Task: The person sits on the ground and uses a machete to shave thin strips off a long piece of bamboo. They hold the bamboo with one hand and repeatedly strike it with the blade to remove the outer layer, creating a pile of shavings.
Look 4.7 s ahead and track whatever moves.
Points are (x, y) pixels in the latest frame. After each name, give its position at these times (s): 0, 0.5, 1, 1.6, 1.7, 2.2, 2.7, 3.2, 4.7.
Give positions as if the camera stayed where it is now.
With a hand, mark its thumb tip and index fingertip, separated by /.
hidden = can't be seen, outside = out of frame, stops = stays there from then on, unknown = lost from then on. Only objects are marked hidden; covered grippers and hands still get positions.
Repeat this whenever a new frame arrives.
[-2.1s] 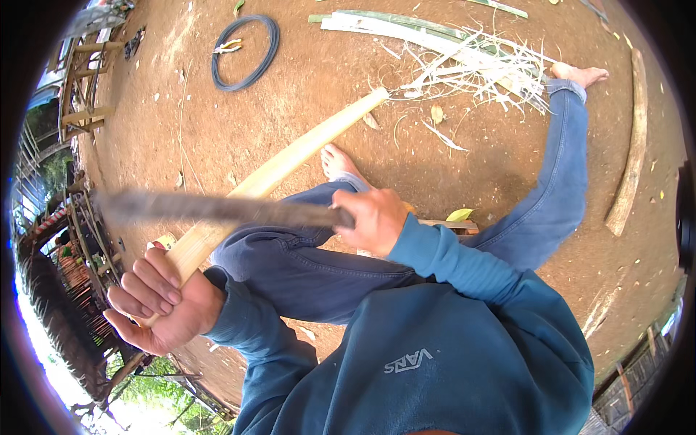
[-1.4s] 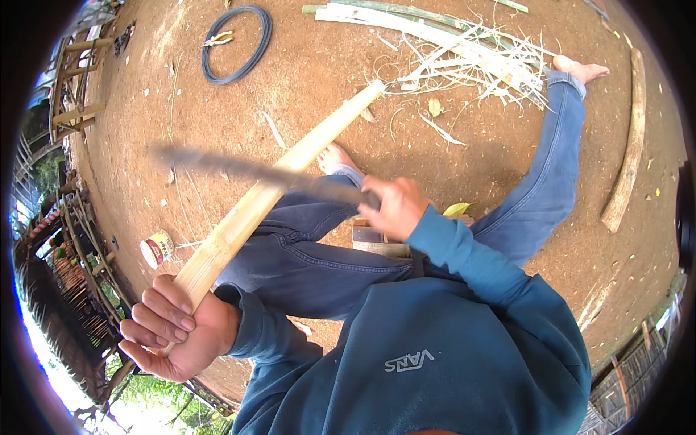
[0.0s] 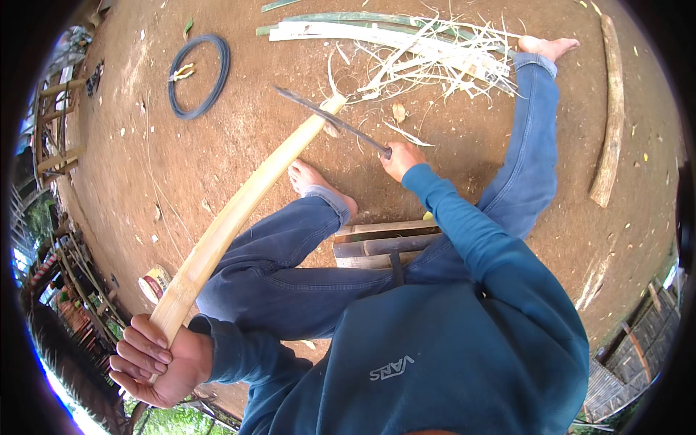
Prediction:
long split bamboo slat: (247, 196) (241, 189) (241, 209) (253, 214) (253, 210) (233, 198) (246, 204) (249, 197) (209, 196)
machete: (337, 122) (323, 133) (268, 171) (315, 137) (331, 127) (317, 139) (301, 154) (354, 117) (339, 115)
left hand: (116, 376)/(147, 378) (97, 358)/(129, 366) (147, 412)/(156, 387) (172, 425)/(178, 398) (169, 424)/(176, 397) (106, 397)/(125, 371) (127, 404)/(160, 390) (123, 400)/(156, 390) (110, 343)/(104, 337)
right hand: (383, 156)/(387, 154) (381, 162)/(385, 157) (339, 205)/(344, 195) (372, 179)/(376, 175) (377, 169)/(382, 164) (373, 176)/(378, 172) (368, 194)/(372, 188) (395, 157)/(402, 154) (378, 158)/(384, 155)

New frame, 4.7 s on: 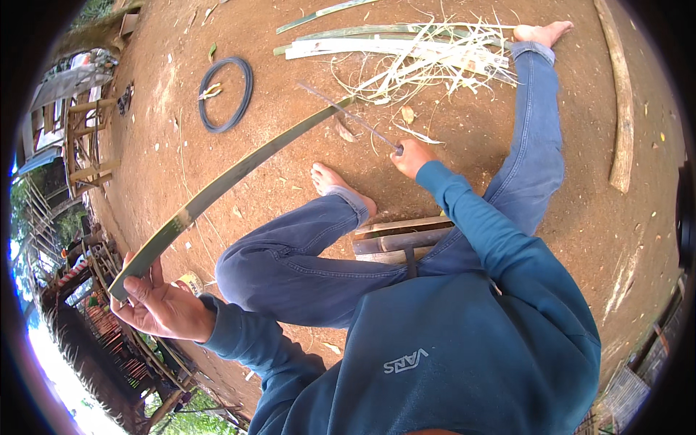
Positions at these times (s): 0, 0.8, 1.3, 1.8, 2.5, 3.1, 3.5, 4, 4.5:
long split bamboo slat: (234, 174) (247, 181) (239, 177) (258, 177) (265, 175) (259, 179) (267, 183) (268, 178) (267, 170)
machete: (357, 119) (343, 130) (382, 121) (308, 160) (348, 126) (352, 135) (318, 135) (338, 127) (372, 113)
left hand: (128, 285)/(123, 281) (136, 309)/(127, 292) (134, 292)/(125, 279) (127, 312)/(140, 285) (127, 312)/(142, 292) (127, 322)/(151, 299) (135, 336)/(163, 314) (129, 328)/(155, 312) (116, 307)/(148, 298)
right hand: (394, 156)/(402, 154) (393, 167)/(397, 164) (407, 159)/(412, 156) (369, 198)/(375, 189) (384, 162)/(388, 162) (384, 172)/(392, 170) (370, 176)/(376, 173) (390, 162)/(393, 159) (406, 153)/(410, 152)

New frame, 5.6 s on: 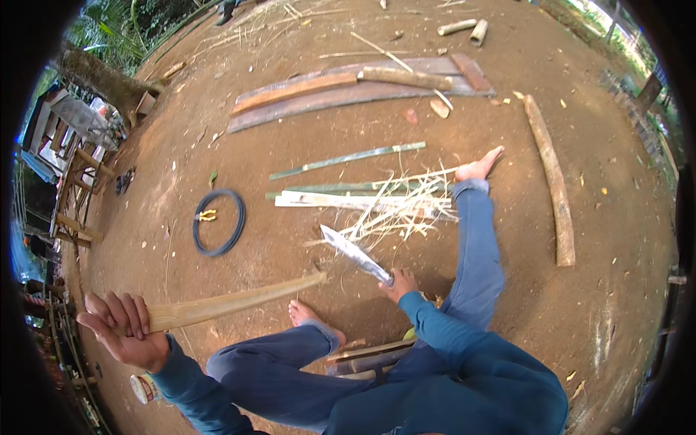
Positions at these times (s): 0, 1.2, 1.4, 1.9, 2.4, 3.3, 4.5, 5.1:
long split bamboo slat: (228, 303) (295, 247) (258, 245) (230, 245) (217, 256) (236, 296) (244, 303) (243, 300)
machete: (359, 258) (341, 279) (341, 279) (359, 261) (359, 280) (274, 290) (283, 290) (304, 279)
left hand: (80, 315)/(107, 320) (328, 332)/(330, 313) (248, 284)/(245, 268) (118, 219)/(124, 210) (121, 231)/(118, 221) (144, 339)/(129, 322) (143, 379)/(140, 350) (138, 368)/(136, 343)
right hand: (381, 285)/(393, 271) (301, 265)/(297, 270) (302, 247)/(293, 257) (389, 289)/(396, 269) (365, 304)/(374, 306) (330, 325)/(341, 327) (329, 326)/(334, 322) (348, 310)/(353, 311)

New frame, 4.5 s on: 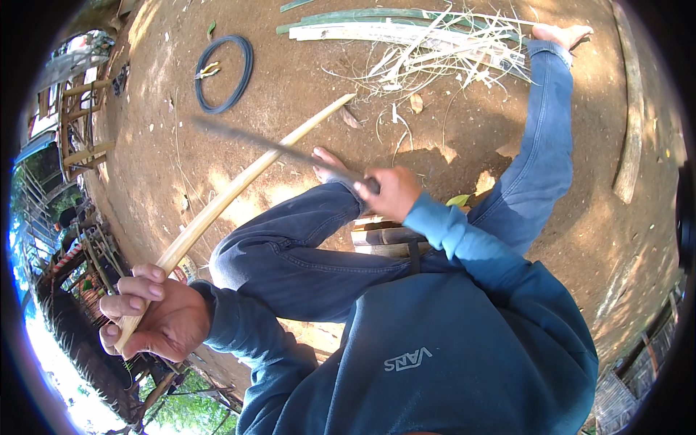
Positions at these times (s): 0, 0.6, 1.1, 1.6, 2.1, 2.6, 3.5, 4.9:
long split bamboo slat: (231, 192) (230, 186) (224, 195) (235, 212) (169, 246) (166, 223) (208, 212) (237, 191)
machete: (294, 153) (330, 127) (383, 125) (262, 188) (375, 104) (403, 110) (305, 127) (262, 181)
left hand: (131, 363)/(112, 334) (122, 348)/(108, 322) (121, 360)/(113, 309) (141, 374)/(157, 340) (118, 313)/(143, 294) (49, 194)/(72, 183) (118, 350)/(150, 329) (108, 338)/(143, 333)
right hand: (361, 191)/(367, 184) (386, 164)/(393, 163) (410, 158)/(415, 156) (350, 203)/(356, 194) (409, 144)/(414, 137) (429, 142)/(435, 138) (368, 169)/(380, 166) (354, 203)/(359, 193)

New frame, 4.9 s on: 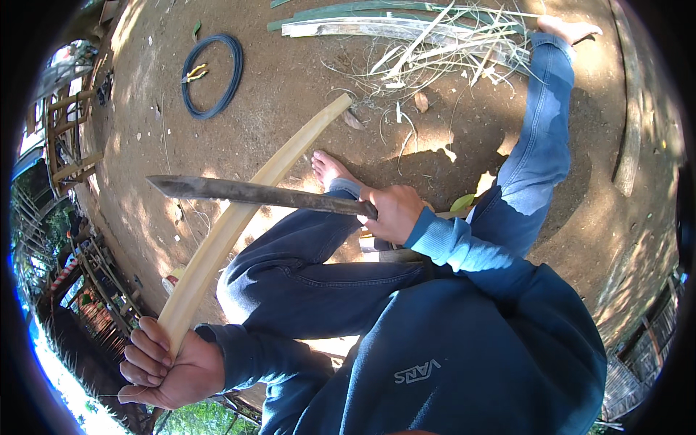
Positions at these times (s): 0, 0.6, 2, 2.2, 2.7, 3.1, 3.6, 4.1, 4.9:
long split bamboo slat: (241, 211) (238, 198) (154, 262) (155, 262) (157, 271) (172, 266) (178, 256) (146, 316) (124, 340)
machete: (266, 196) (380, 121) (415, 121) stops
left hand: (121, 392)/(157, 382) (106, 374)/(141, 364) (88, 374)/(85, 330) (87, 373)/(86, 330) (95, 378)/(93, 339) (102, 389)/(114, 351) (114, 400)/(127, 355) (105, 388)/(117, 350) (79, 352)/(68, 323)
right hand: (365, 213)/(369, 201) (410, 154)/(415, 155) (293, 195)/(295, 175) (321, 195)/(333, 177) (314, 189)/(321, 175) (294, 154)/(305, 134) (273, 186)/(286, 159) (294, 104)/(317, 101) (144, 184)/(242, 160)

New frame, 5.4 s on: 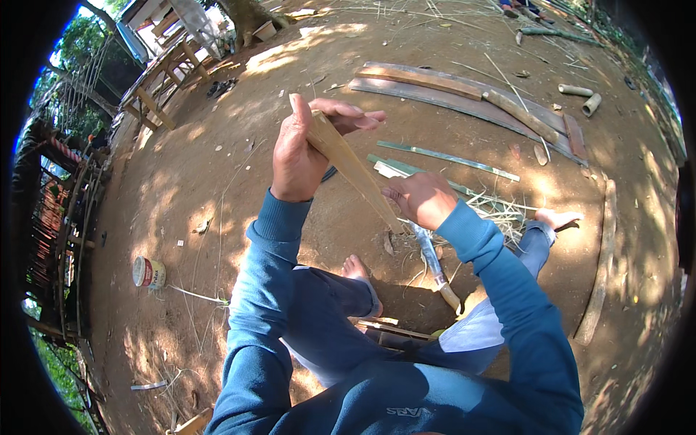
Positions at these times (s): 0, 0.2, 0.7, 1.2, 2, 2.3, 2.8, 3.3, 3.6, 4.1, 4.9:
long split bamboo slat: (353, 169) (355, 160) (414, 161) (402, 160) (438, 169) (418, 137) (380, 115) (376, 121) (382, 123) (412, 138) (426, 152)
left hand: (281, 101)/(353, 114) (296, 81)/(363, 96) (367, 68)/(444, 105) (360, 56)/(434, 88) (464, 90)/(468, 93) (427, 73)/(433, 81) (358, 47)/(376, 65) (350, 49)/(368, 68) (359, 51)/(377, 72) (424, 85)/(434, 106) (448, 105)/(456, 127)
right hand: (384, 193)/(397, 194) (472, 138)/(466, 174) (422, 79)/(427, 62) (525, 102)/(519, 118) (427, 152)/(430, 154) (410, 144)/(419, 146) (379, 127)/(382, 126) (361, 126)/(362, 141) (365, 129)/(364, 142) (394, 154)/(390, 153) (403, 166)/(397, 160)

